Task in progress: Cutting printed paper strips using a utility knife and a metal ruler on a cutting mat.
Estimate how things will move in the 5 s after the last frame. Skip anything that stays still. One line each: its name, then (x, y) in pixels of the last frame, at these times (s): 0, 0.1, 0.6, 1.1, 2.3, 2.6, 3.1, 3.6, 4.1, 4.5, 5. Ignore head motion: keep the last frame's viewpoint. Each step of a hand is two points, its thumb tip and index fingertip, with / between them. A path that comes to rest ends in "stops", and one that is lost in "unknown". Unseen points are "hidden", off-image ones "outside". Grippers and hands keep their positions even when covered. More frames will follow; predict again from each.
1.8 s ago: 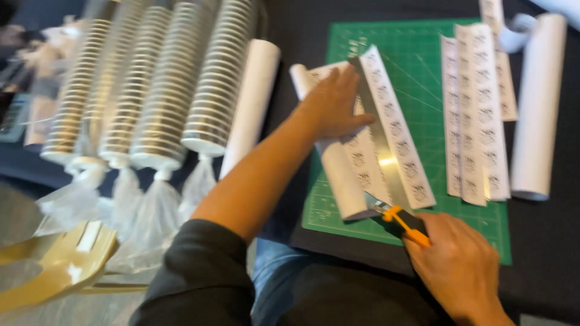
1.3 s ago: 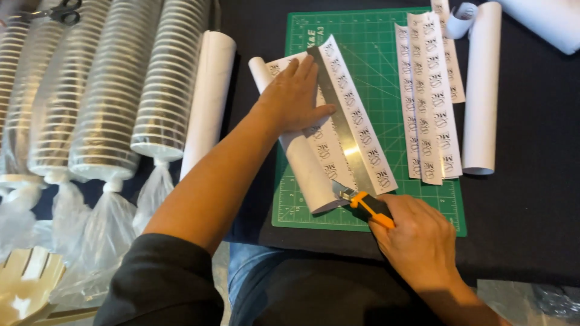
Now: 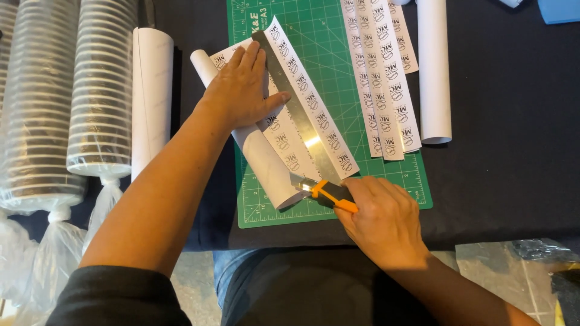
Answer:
orange and black utility knife: (332, 195) (331, 195) (332, 194) (331, 194) (357, 86) (291, 53) (276, 50) (267, 47) (268, 52) (282, 84) (313, 130)
curled printed paper sheet: (270, 136) (271, 136) (272, 135) (272, 136) (275, 130) (280, 134) (279, 135) (279, 135) (279, 134) (279, 133) (281, 127)
left hand: (289, 94)/(263, 49) (289, 95)/(263, 49) (289, 96)/(262, 50) (288, 96)/(261, 51) (302, 123)/(282, 69) (300, 126)/(274, 60) (283, 108)/(259, 65) (285, 96)/(262, 65) (287, 96)/(262, 65) (292, 107)/(264, 65) (304, 124)/(276, 67)
right hand: (344, 197)/(348, 191) (345, 196)/(348, 192) (345, 203)/(347, 188) (344, 203)/(347, 190) (358, 115)/(358, 90) (292, 69)/(287, 29) (285, 63)/(274, 37) (279, 62)/(265, 36) (283, 70)/(270, 46) (294, 99)/(286, 77) (326, 147)/(313, 112)

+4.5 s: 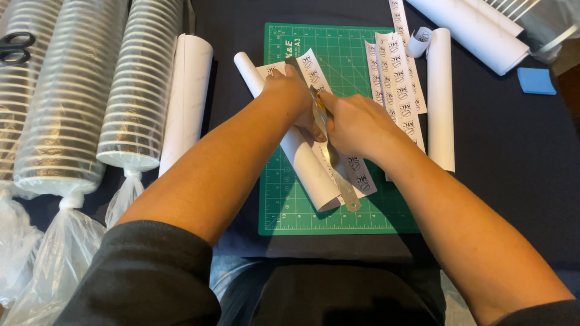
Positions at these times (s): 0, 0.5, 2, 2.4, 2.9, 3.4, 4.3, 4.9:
orange and black utility knife: (320, 105) (341, 149) (390, 186) (365, 166) (412, 142) (352, 185) (351, 177) (361, 169)
metal ruler: (324, 138) (323, 137) (324, 134) (322, 133) (322, 133) (325, 130) (314, 134) (330, 124)
curled printed paper sheet: (303, 149) (302, 144) (300, 148) (295, 148) (289, 147) (301, 142) (301, 152) (301, 134)
printed paper strip: hidden hidden (338, 123) (336, 113) (388, 97) (407, 108) stops
left hand: (320, 127)/(298, 87) (328, 144)/(304, 90) (329, 141)/(302, 80) (318, 140)/(292, 98) (300, 129)/(281, 119) (305, 100)/(290, 114) (284, 128)/(280, 131) (280, 132)/(273, 131)
right hand: (332, 120)/(322, 100) (354, 166)/(342, 134) (384, 206)/(399, 194) (365, 185)/(377, 170) (404, 162)/(419, 148) (350, 198)/(355, 182) (352, 194)/(364, 183) (361, 185)/(372, 182)

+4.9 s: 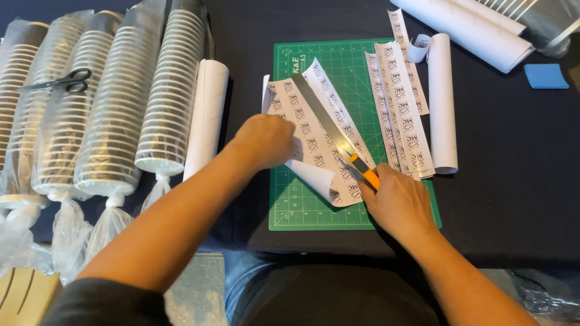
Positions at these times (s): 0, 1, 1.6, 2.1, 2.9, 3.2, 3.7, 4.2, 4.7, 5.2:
orange and black utility knife: (363, 170) (361, 189) (362, 203) (361, 205) (361, 211) stops
left hand: (289, 140)/(283, 139) (327, 121)/(307, 90) (327, 122)/(309, 85) stops
right hand: (363, 185)/(375, 182) (364, 201)/(367, 184) (369, 215)/(371, 195) (368, 215)/(370, 193) (371, 215)/(376, 205) (367, 216)/(375, 207) (366, 214)/(376, 208) (369, 214)/(378, 210) (366, 218)/(376, 211) (364, 220)/(376, 216)

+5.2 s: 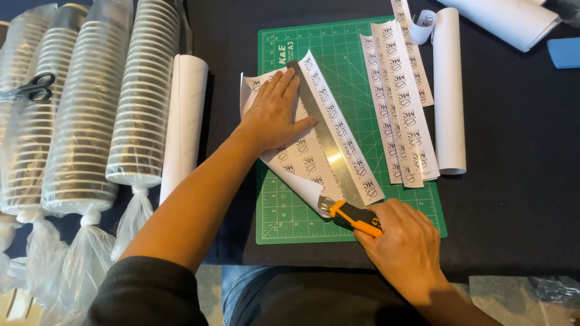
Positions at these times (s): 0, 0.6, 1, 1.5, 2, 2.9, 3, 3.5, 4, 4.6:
orange and black utility knife: (353, 217) (353, 217) (361, 213) (323, 87) (308, 78) (306, 82) (306, 86) (325, 119) (349, 164) (379, 220)
curled printed paper sheet: (301, 147) (301, 147) (302, 151) (307, 156) (309, 157) (311, 156) (310, 158) (311, 151) stops
left hand: (316, 119)/(297, 76) (316, 119)/(296, 76) (325, 148)/(298, 72) (332, 150)/(297, 80) (310, 123)/(300, 81) (321, 127)/(301, 79) (317, 122)/(301, 78) (323, 148)/(305, 81) (333, 148)/(307, 85) (335, 146)/(309, 85)
right hand: (361, 226)/(375, 221) (361, 225)/(375, 221) (366, 224)/(370, 211) (331, 114)/(332, 76) (315, 94)/(311, 66) (316, 98)/(306, 71) (319, 103)/(308, 79) (339, 134)/(330, 116) (361, 186)/(353, 151) (394, 260)/(383, 213)

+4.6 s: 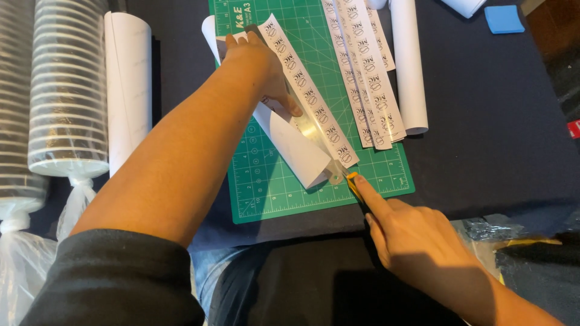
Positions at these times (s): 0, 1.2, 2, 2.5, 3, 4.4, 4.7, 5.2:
orange and black utility knife: (354, 186) (333, 153) (333, 167) (333, 152) (334, 158) (329, 176) stops
metal ruler: (296, 107) (296, 115) (290, 100) (294, 98) (304, 94) (294, 103) stops
curled printed paper sheet: (277, 121) (274, 127) (263, 122) (274, 116) (283, 112) (274, 120) stops
printed paper strip: (308, 92) (289, 87) (354, 69) stops
left hand: (305, 117)/(271, 54) (306, 121)/(261, 49) (289, 101)/(253, 61) (300, 135)/(264, 78) (288, 86)/(266, 64) (280, 81)/(259, 51) stops
right hand: (372, 221)/(357, 179) (333, 170)/(345, 173) (336, 178)/(338, 163) (340, 170)/(342, 149) (340, 173)/(341, 150) (339, 182)/(336, 162) (337, 188)/(337, 158) (339, 190)/(341, 162)

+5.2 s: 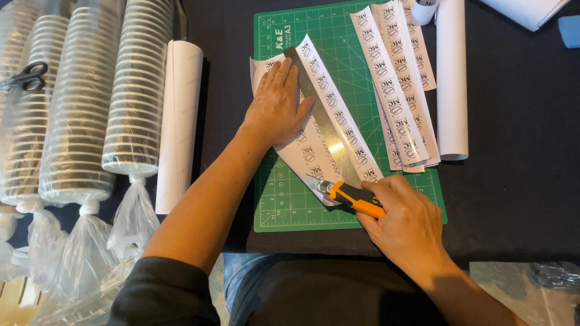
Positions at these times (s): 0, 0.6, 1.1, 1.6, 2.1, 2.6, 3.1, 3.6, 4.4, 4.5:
orange and black utility knife: (354, 197) (354, 200) (355, 206) (354, 209) (354, 208) (355, 207) (354, 209) (353, 209) (395, 175) (408, 124)
curled printed paper sheet: (304, 136) (304, 137) (303, 137) (302, 137) (302, 137) (303, 137) (305, 138) (304, 140) (311, 145) (310, 145)
left hand: (313, 97)/(295, 66) (313, 98)/(295, 67) (313, 99)/(295, 66) (311, 99)/(295, 66) (311, 98)/(295, 66) (311, 98)/(295, 66) (313, 99)/(294, 66) (311, 99)/(294, 67) (330, 142)/(298, 67) (329, 142)/(303, 72)
right hand: (362, 211)/(366, 183) (361, 211)/(366, 187) (363, 213)/(370, 193) (360, 214)/(367, 194) (359, 214)/(367, 194) (361, 213)/(368, 195) (360, 218)/(367, 195) (361, 218)/(367, 196) (380, 192)/(389, 166) (400, 149)/(400, 131)

